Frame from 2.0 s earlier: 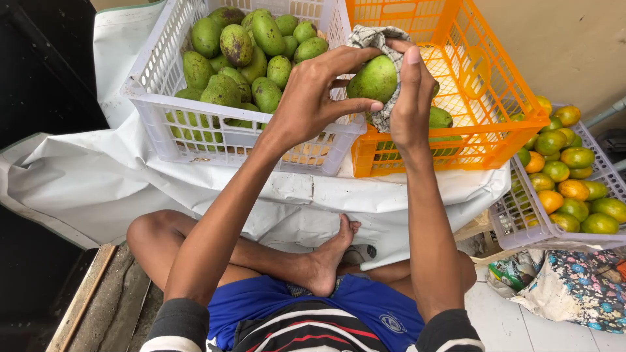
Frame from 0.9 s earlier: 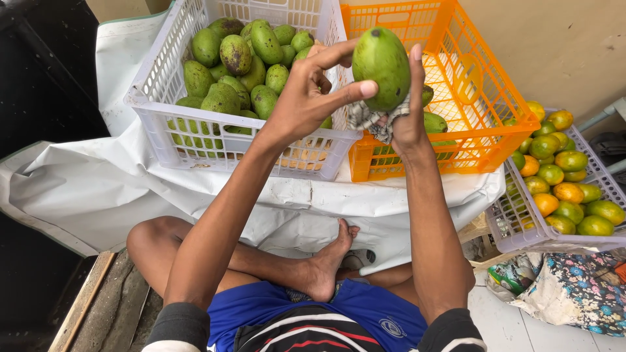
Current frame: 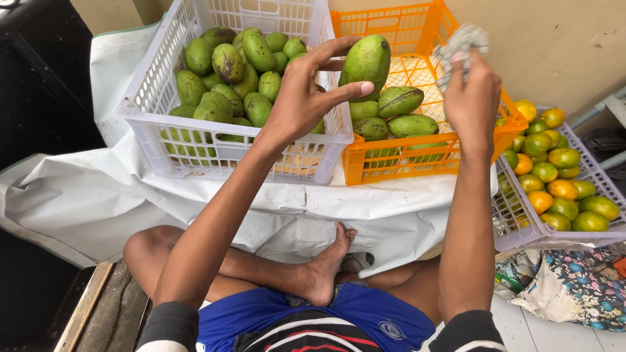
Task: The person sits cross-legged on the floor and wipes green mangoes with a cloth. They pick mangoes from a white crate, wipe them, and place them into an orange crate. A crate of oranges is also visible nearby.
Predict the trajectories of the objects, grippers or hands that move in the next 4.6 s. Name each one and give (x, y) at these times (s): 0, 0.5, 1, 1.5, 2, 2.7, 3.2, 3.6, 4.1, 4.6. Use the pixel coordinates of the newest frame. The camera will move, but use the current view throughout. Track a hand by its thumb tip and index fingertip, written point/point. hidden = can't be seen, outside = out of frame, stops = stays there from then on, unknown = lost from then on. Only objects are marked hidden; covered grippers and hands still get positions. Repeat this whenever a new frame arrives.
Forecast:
checkered cloth: (462, 49) (541, 33) (483, 36) (453, 42) (441, 52) (439, 56) (436, 58) stops
green mango: (366, 66) (420, 112) (402, 122) stops
green mango: (317, 126) (317, 126) (317, 126) (317, 126) (317, 126) (317, 126) (317, 126) (313, 119) (319, 88) outside
left hand: (371, 85)/(365, 43) (412, 131)/(411, 103) (398, 116)/(401, 89) (256, 8)/(251, 19) (254, 29)/(251, 41) (263, 61)/(257, 56) (308, 139)/(317, 108) (306, 141)/(319, 109) (312, 114)/(326, 67) outside
right hand: (458, 54)/(465, 46) (518, 51)/(549, 30) (469, 56)/(487, 34) (442, 65)/(454, 40) (434, 74)/(443, 48) (431, 76)/(438, 55) (434, 77)/(436, 60) (432, 78)/(436, 60) (432, 76)/(435, 60) (427, 75)/(432, 57)

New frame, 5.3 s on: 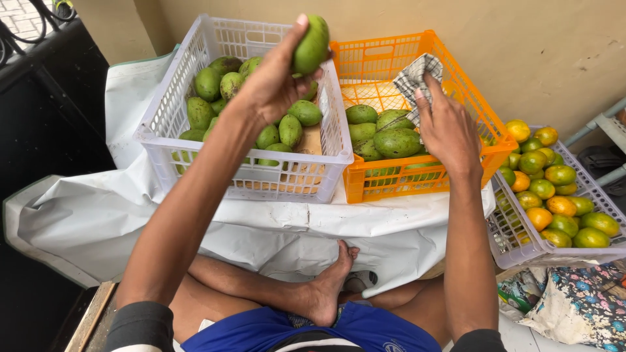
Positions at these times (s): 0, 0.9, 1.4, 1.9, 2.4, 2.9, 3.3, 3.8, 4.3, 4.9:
checkered cloth: (416, 78) (375, 96) (364, 75) (369, 76) (407, 89) (373, 78) (376, 81) (368, 145) (373, 99) (358, 113)
green mango: (310, 45) (347, 102) (357, 109) (353, 104) (343, 75) (354, 108) (343, 86) (357, 98) (336, 92) (335, 83)
left hand: (306, 20)/(322, 39) (358, 126)/(343, 83) (363, 138)/(359, 87) (362, 131)/(358, 73) (353, 100)/(337, 55) (364, 127)/(348, 89) (351, 92)/(349, 77) (337, 89)/(353, 84) (324, 74)/(315, 67) (336, 79)/(340, 65)
right hand: (417, 95)/(425, 75) (394, 93)/(386, 87) (388, 106)/(371, 77) (391, 108)/(383, 75) (427, 88)/(430, 71) (367, 128)/(369, 77) (373, 136)/(377, 84) (394, 133)/(372, 118) (389, 120)/(391, 86) (349, 155)/(359, 89)

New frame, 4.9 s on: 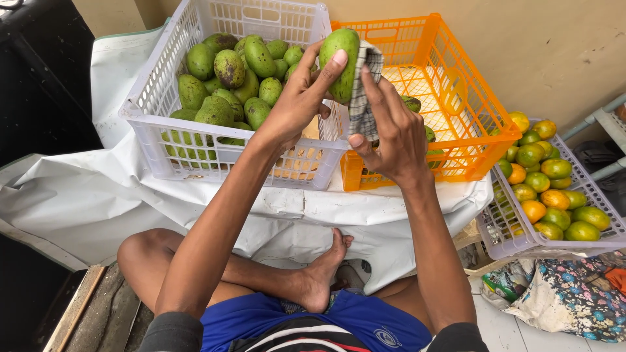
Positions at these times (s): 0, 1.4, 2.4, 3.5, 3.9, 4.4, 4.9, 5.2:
checkered cloth: (363, 96) (378, 75) (375, 83) (378, 82) (390, 81) (379, 78) (357, 82) (383, 80)
green mango: (339, 64) (347, 81) (347, 83) (353, 95) (367, 86) (357, 70) (342, 54) (364, 92)
left hand: (342, 57)/(346, 44) (359, 111)/(349, 51) (360, 104)/(355, 60) (366, 85)/(344, 101) (366, 102)/(364, 70) (360, 91)/(362, 49) (344, 76)/(344, 41) (367, 107)/(369, 60)
right hand: (352, 141)/(365, 70) (352, 134)/(368, 69) (354, 120)/(365, 73) (343, 111)/(375, 68) (356, 104)/(391, 64) (358, 134)/(382, 62) (346, 139)/(360, 65) (372, 120)/(391, 49)

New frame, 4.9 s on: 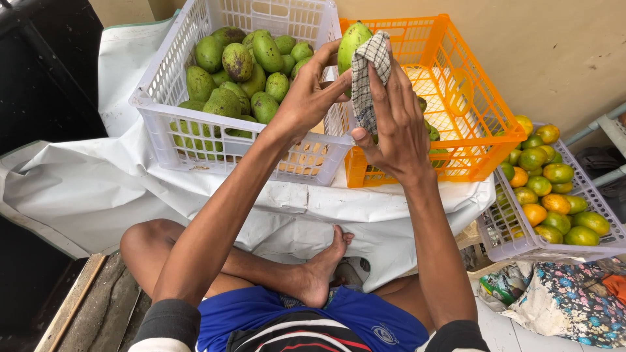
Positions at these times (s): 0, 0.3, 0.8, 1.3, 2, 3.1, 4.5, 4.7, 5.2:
checkered cloth: (368, 78) (393, 77) (374, 80) (393, 93) (431, 77) (377, 97) (389, 104) (398, 111) (380, 89)
green mango: (353, 51) (373, 89) (351, 82) (373, 98) (372, 71) (361, 62) (375, 98) (379, 111) (367, 80)
left hand: (354, 73)/(355, 38) (377, 104)/(379, 58) (352, 102)/(362, 53) (381, 120)/(377, 77) (372, 88)/(374, 60) (369, 88)/(351, 50) (376, 126)/(386, 77) (378, 136)/(389, 86) (373, 108)/(374, 65)
right hand: (354, 135)/(371, 62) (382, 116)/(402, 47) (355, 125)/(371, 64) (415, 84)/(390, 66) (429, 70)/(458, 44) (388, 105)/(390, 70) (406, 98)/(386, 71) (406, 84)/(379, 95) (386, 103)/(387, 62)

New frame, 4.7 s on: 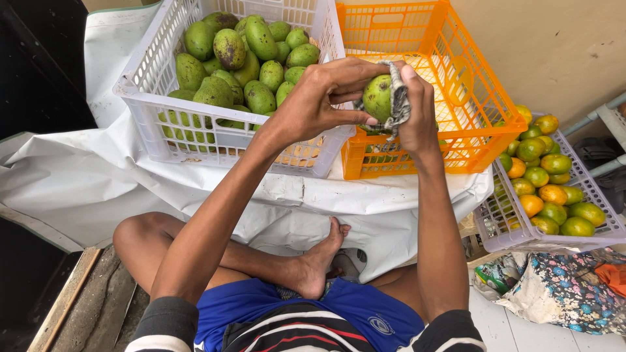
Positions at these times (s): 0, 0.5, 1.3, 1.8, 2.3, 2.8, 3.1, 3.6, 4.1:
checkered cloth: (398, 98) (380, 74) (412, 87) (407, 75) (390, 95) (407, 72) (382, 82) (408, 74) (379, 77)
green mango: (379, 98) (366, 65) (390, 87) (373, 71) (369, 100) (379, 77) (370, 59) (381, 84) (366, 87)
left hand: (378, 124)/(389, 71) (372, 94)/(374, 49) (385, 115)/(391, 63) (379, 99)/(356, 65) (377, 132)/(379, 76) (379, 107)/(380, 70) (367, 95)/(374, 40) (385, 120)/(388, 59) (378, 125)/(377, 58)
right hand: (408, 69)/(379, 82) (386, 89)/(388, 45) (431, 66)/(413, 43) (409, 78)/(410, 47) (409, 75)/(401, 94) (416, 72)/(401, 41) (386, 92)/(401, 38) (414, 85)/(412, 59) (389, 81)/(379, 42)

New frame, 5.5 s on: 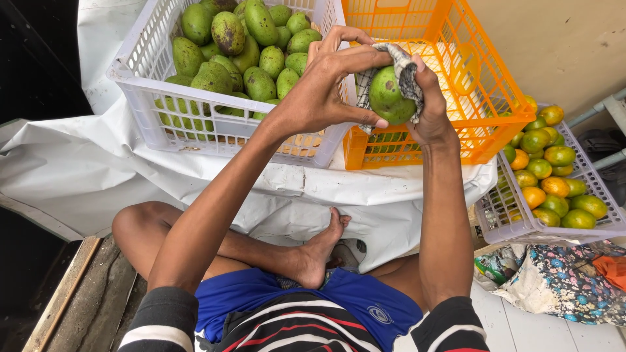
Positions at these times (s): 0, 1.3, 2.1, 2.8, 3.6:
checkered cloth: (403, 73) (404, 56) (412, 70) (414, 67) (467, 65)
green mango: (392, 95) (378, 57) (356, 34) (370, 58) (369, 57)
left hand: (388, 131)/(392, 68) (386, 90)/(382, 21) (368, 64)/outside (372, 90)/(378, 31) (371, 89)/(371, 32)
right hand: (418, 60)/(379, 53) (425, 54)/(409, 90) (428, 59)/(436, 53) (412, 46)/(419, 55) (486, 37)/(492, 39)

